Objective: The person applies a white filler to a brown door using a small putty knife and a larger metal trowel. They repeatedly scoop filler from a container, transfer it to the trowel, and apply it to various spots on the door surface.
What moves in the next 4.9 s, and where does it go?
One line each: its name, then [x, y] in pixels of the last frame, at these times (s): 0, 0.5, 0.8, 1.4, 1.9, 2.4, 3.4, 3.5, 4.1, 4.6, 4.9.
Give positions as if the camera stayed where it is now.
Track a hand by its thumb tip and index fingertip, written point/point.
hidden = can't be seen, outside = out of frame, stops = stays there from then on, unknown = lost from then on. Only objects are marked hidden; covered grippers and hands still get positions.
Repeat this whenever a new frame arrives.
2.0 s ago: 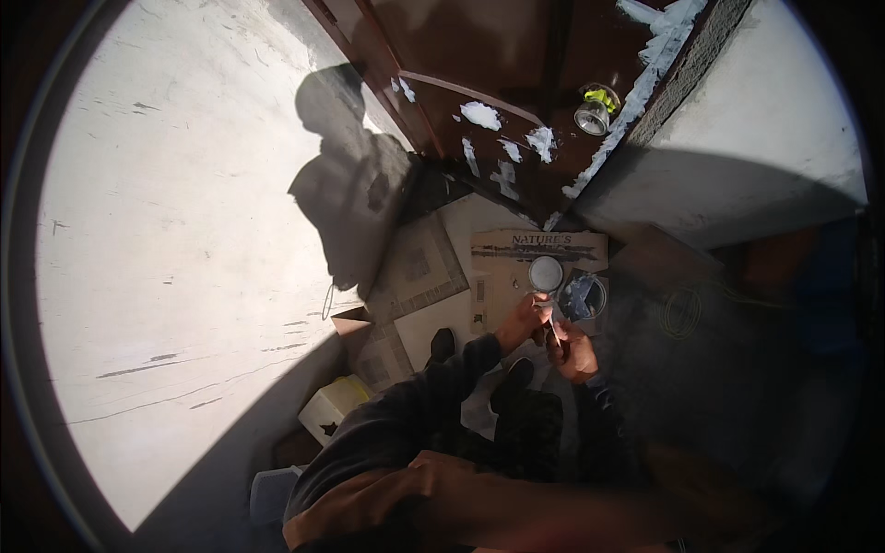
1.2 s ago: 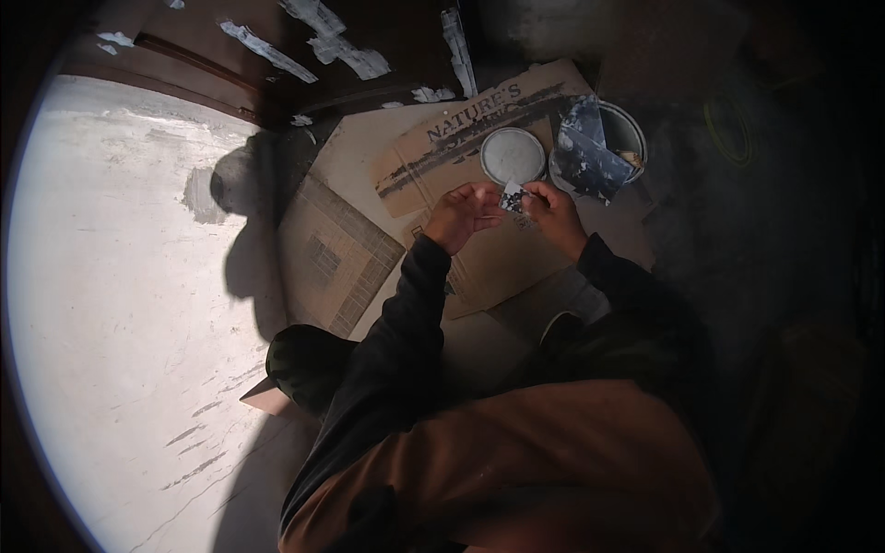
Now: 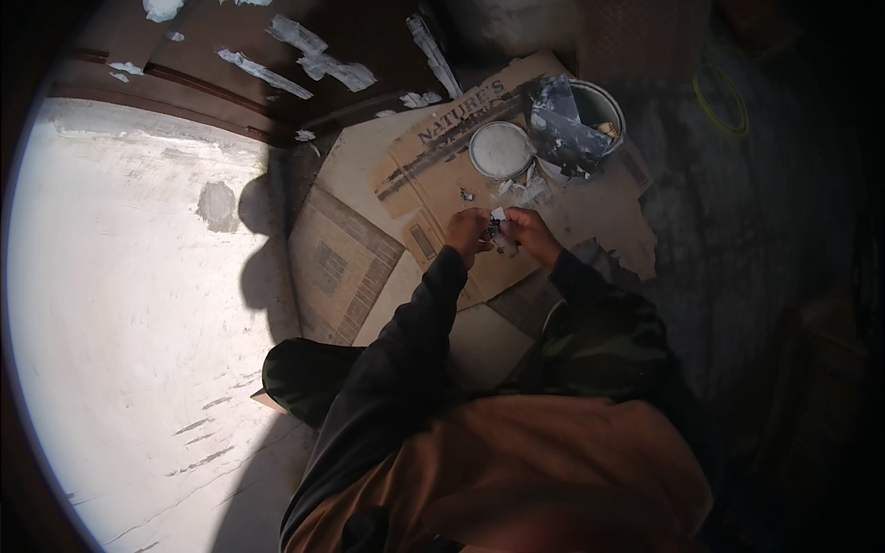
small putty knife: [496, 224] [500, 219] [506, 219] [504, 222] [513, 214] [542, 218] [592, 203] [594, 206] [626, 218] [587, 207] [587, 204]
wide rectangular metal trowel blade: [556, 101] [556, 101] [556, 101] [556, 101] [556, 101] [556, 101] [556, 101] [556, 101] [507, 148] [507, 169] [429, 157]
wide rectangular metal trowel blade: [570, 140] [570, 140] [570, 140] [570, 140] [570, 140] [570, 140] [551, 175] [550, 183] [579, 190] [543, 216] [537, 202]
left hand: [485, 218]/[491, 216] [496, 215]/[497, 209] [498, 218]/[505, 209] [495, 214]/[499, 210] [496, 211]/[501, 217] [516, 201]/[501, 215] [517, 192]/[521, 200] [523, 202]/[526, 210] [491, 161]/[487, 168] [493, 186]/[483, 195] [427, 175]/[419, 181]
right hand: [499, 224]/[494, 226] [506, 216]/[505, 219] [521, 208]/[518, 212] [515, 213]/[512, 218] [524, 225]/[522, 210] [536, 227]/[535, 219] [582, 204]/[578, 205] [581, 207]/[578, 209] [603, 211]/[604, 201] [564, 211]/[564, 200] [559, 212]/[560, 205]

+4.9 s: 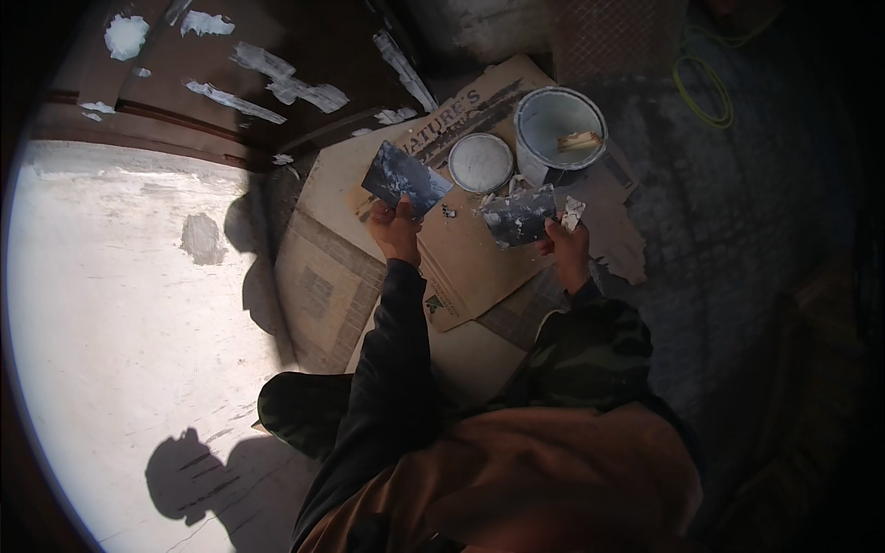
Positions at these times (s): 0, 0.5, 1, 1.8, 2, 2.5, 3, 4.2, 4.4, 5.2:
small putty knife: [573, 213] [507, 196] [521, 202] [550, 162] [557, 152] [575, 126] [567, 102] [685, 41] [698, 91] [599, 108]
wide rectangular metal trowel blade: [407, 180] [384, 212] [428, 206] [518, 227] [524, 225] [465, 229] [443, 210] [526, 135] [557, 124] [549, 132]
wide rectangular metal trowel blade: [520, 217] [469, 185] [471, 170] stops
wooden stir stick: [578, 141] [578, 141] [578, 141] [578, 141] [578, 141] [570, 138] [559, 129] [618, 79] [617, 99] [585, 136]
left hand: [406, 197]/[399, 203] [387, 226]/[380, 221] [426, 221]/[423, 210] [496, 244]/[496, 223] [503, 243]/[504, 221] [468, 223]/[467, 229] [444, 197]/[450, 200] [498, 118]/[496, 118] [511, 116]/[517, 111] [497, 119]/[498, 129]
right hand: [544, 223]/[545, 216] [479, 204]/[480, 198] [514, 212]/[507, 217] [514, 235]/[512, 215] [516, 236]/[513, 218] [581, 137]/[585, 123] [561, 110]/[566, 101] [665, 42]/[664, 44] [680, 83]/[676, 87] [591, 117]/[596, 109]

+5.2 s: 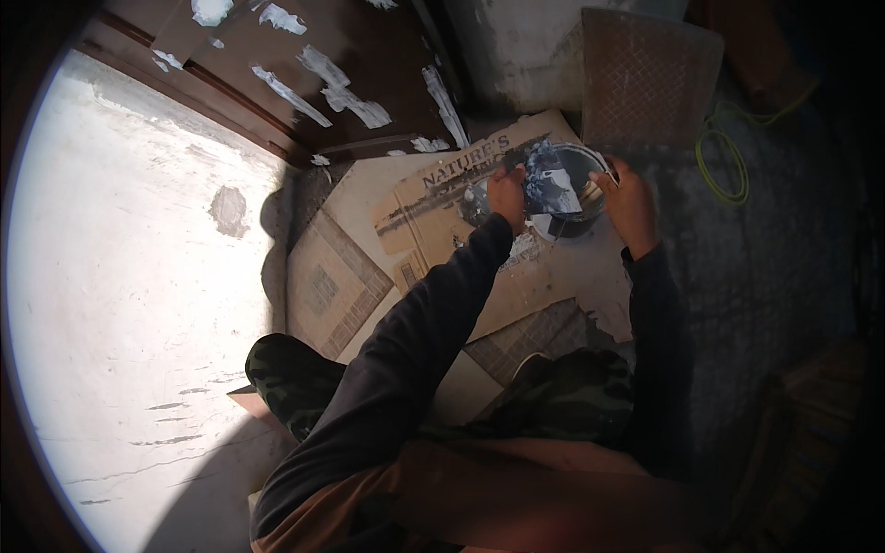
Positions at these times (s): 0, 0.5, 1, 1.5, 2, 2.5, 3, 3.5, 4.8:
small putty knife: [608, 169] [578, 176] [585, 177] [601, 174] [569, 179] [523, 188] [250, 212] [211, 235] [246, 222]
wide rectangular metal trowel blade: [550, 181] [534, 169] [523, 170] [532, 153] [364, 110] [262, 182] [246, 232] [212, 251] [210, 249]
left hand: [517, 166]/[516, 175] [511, 160]/[517, 159] [494, 165]/[500, 163] [501, 146]/[508, 143] [339, 104]/[356, 99] [246, 173]/[254, 168] [235, 229]/[242, 223] [198, 250]/[204, 246] [198, 249]/[205, 244]
right hand: [599, 176]/[605, 169] [594, 172]/[583, 163] [597, 192]/[586, 173] [599, 184]/[589, 162] [571, 191]/[571, 182] [531, 194]/[525, 174] [254, 206]/[247, 202] [223, 222]/[204, 233] [257, 207]/[241, 214]

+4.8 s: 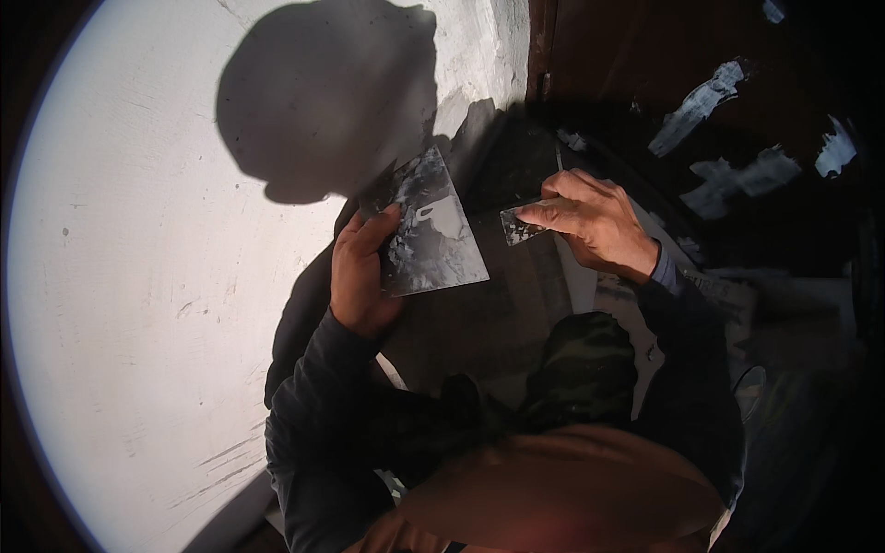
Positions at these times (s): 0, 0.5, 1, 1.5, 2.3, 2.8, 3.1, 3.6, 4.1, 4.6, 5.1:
small putty knife: [523, 224] [527, 141] [523, 116] [521, 120] [516, 115] [509, 129] [526, 236] [550, 231] [519, 127] [521, 103] [515, 111]
wide rectangular metal trowel blade: [427, 228] [432, 284] [430, 291] [430, 292] [420, 291] [426, 283] [448, 261] [445, 246] [441, 275] stops
left hand: [397, 213]/[407, 199] [409, 266]/[415, 251] [409, 272]/[415, 257] [409, 274]/[415, 258] [401, 270]/[409, 254] [397, 263]/[407, 253] [417, 252]/[421, 235] [409, 245]/[408, 226] [412, 271]/[406, 251] stops
right hand: [556, 215]/[526, 207] [519, 142]/[517, 140] [515, 115]/[512, 115] [512, 126]/[510, 125] [507, 119]/[504, 119] [506, 141]/[500, 129] [562, 238]/[530, 219] [582, 240]/[555, 216] [513, 129]/[509, 128] [512, 93]/[506, 94] [503, 112]/[499, 110]

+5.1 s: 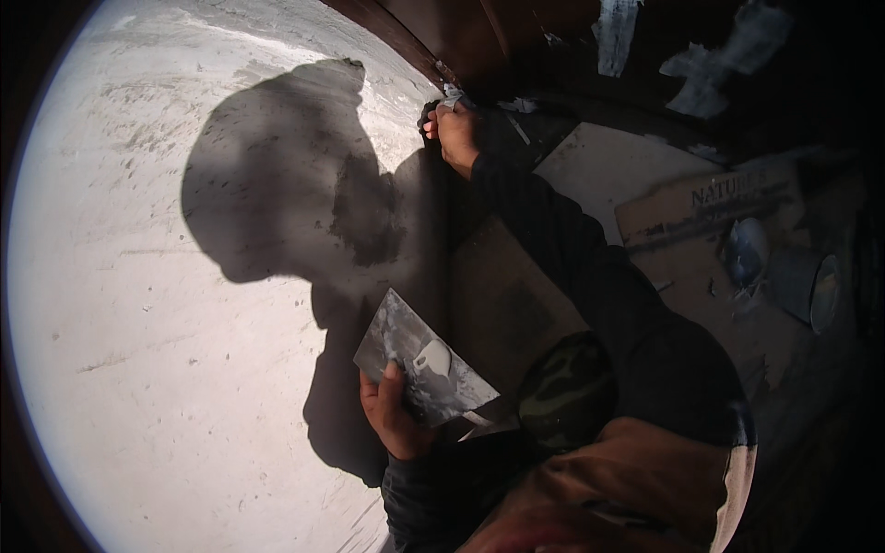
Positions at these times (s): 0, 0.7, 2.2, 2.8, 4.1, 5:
small putty knife: [451, 101] [457, 98] [448, 111] [462, 162] [668, 157] [511, 100]
wide rectangular metal trowel blade: [423, 362] [425, 357] [422, 353] [406, 334] [452, 455] [465, 466]
left hand: [392, 368]/[389, 342] [395, 361]/[392, 334] [392, 356]/[391, 325] [368, 344]/[364, 315] [362, 469]/[375, 425] [407, 465]/[419, 421]
right hand: [439, 109]/[435, 109] [470, 107]/[459, 107] [439, 120]/[443, 111] [481, 172]/[460, 157] [719, 124]/[675, 145] [512, 107]/[515, 105]

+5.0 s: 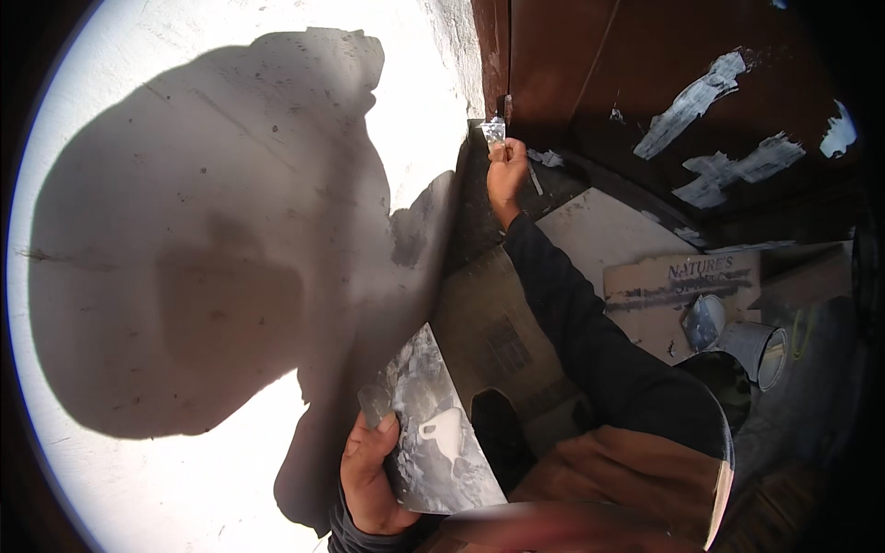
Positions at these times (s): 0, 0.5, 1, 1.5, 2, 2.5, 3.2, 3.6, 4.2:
wide rectangular metal trowel blade: [434, 429] [428, 423] [424, 423] [421, 425] [421, 419] [428, 411] [426, 402] stops
left hand: [380, 422]/[393, 384] [388, 423]/[402, 383] [391, 424]/[405, 381] [388, 420]/[403, 382] [387, 417]/[401, 379] [385, 410]/[396, 375] [386, 404]/[401, 369] stops
right hand: [495, 141]/[498, 140] [477, 129]/[476, 132] [472, 131]/[472, 128] [477, 137]/[481, 136] [498, 136]/[500, 129] [499, 126]/[501, 128] [497, 136]/[500, 138] [496, 140]/[499, 141] [501, 144]/[504, 147]

